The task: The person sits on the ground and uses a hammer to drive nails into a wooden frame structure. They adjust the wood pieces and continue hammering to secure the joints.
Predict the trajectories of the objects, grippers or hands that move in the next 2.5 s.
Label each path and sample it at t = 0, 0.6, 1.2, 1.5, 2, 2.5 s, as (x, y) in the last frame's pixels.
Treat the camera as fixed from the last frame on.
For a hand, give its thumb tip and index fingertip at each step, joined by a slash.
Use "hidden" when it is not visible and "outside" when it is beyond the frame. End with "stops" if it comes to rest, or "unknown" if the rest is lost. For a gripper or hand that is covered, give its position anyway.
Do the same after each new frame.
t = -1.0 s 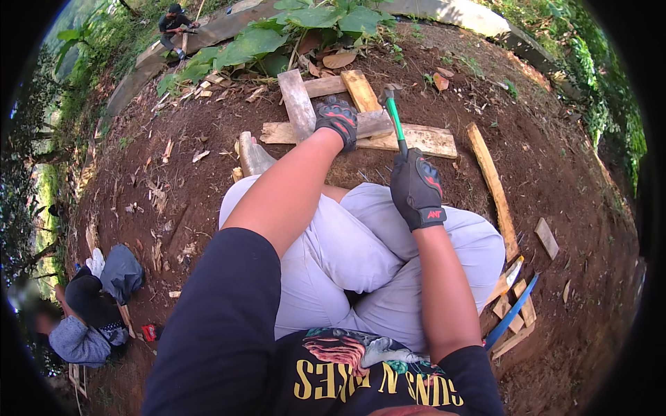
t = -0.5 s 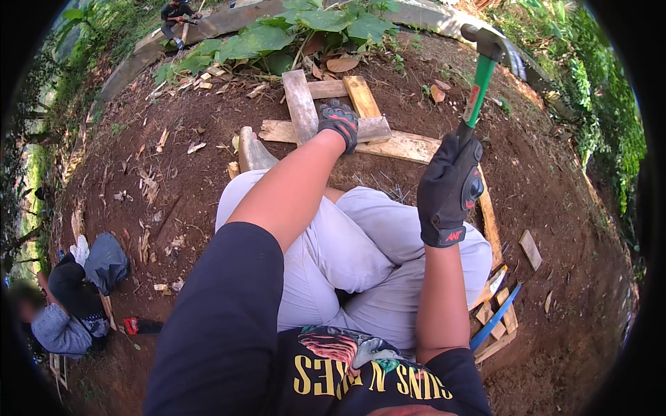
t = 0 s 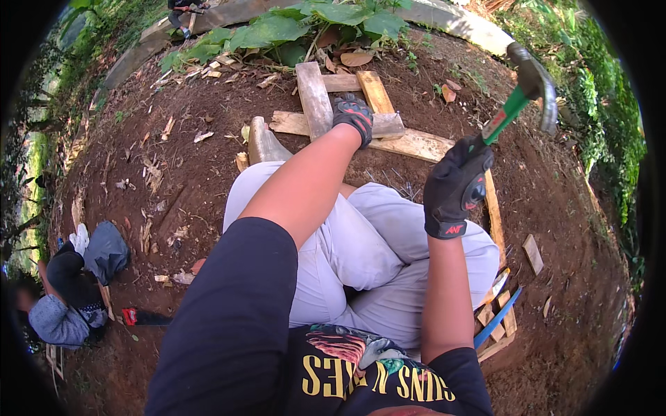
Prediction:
claw hammer with green handle: (504, 118) (454, 108) (513, 96) (485, 77) (488, 96) (413, 127)
right hand: (445, 149)/(452, 146) (443, 149)/(452, 145) (456, 135)/(467, 130) (448, 126)/(459, 121) (447, 141)/(457, 137) (416, 160)/(422, 161)

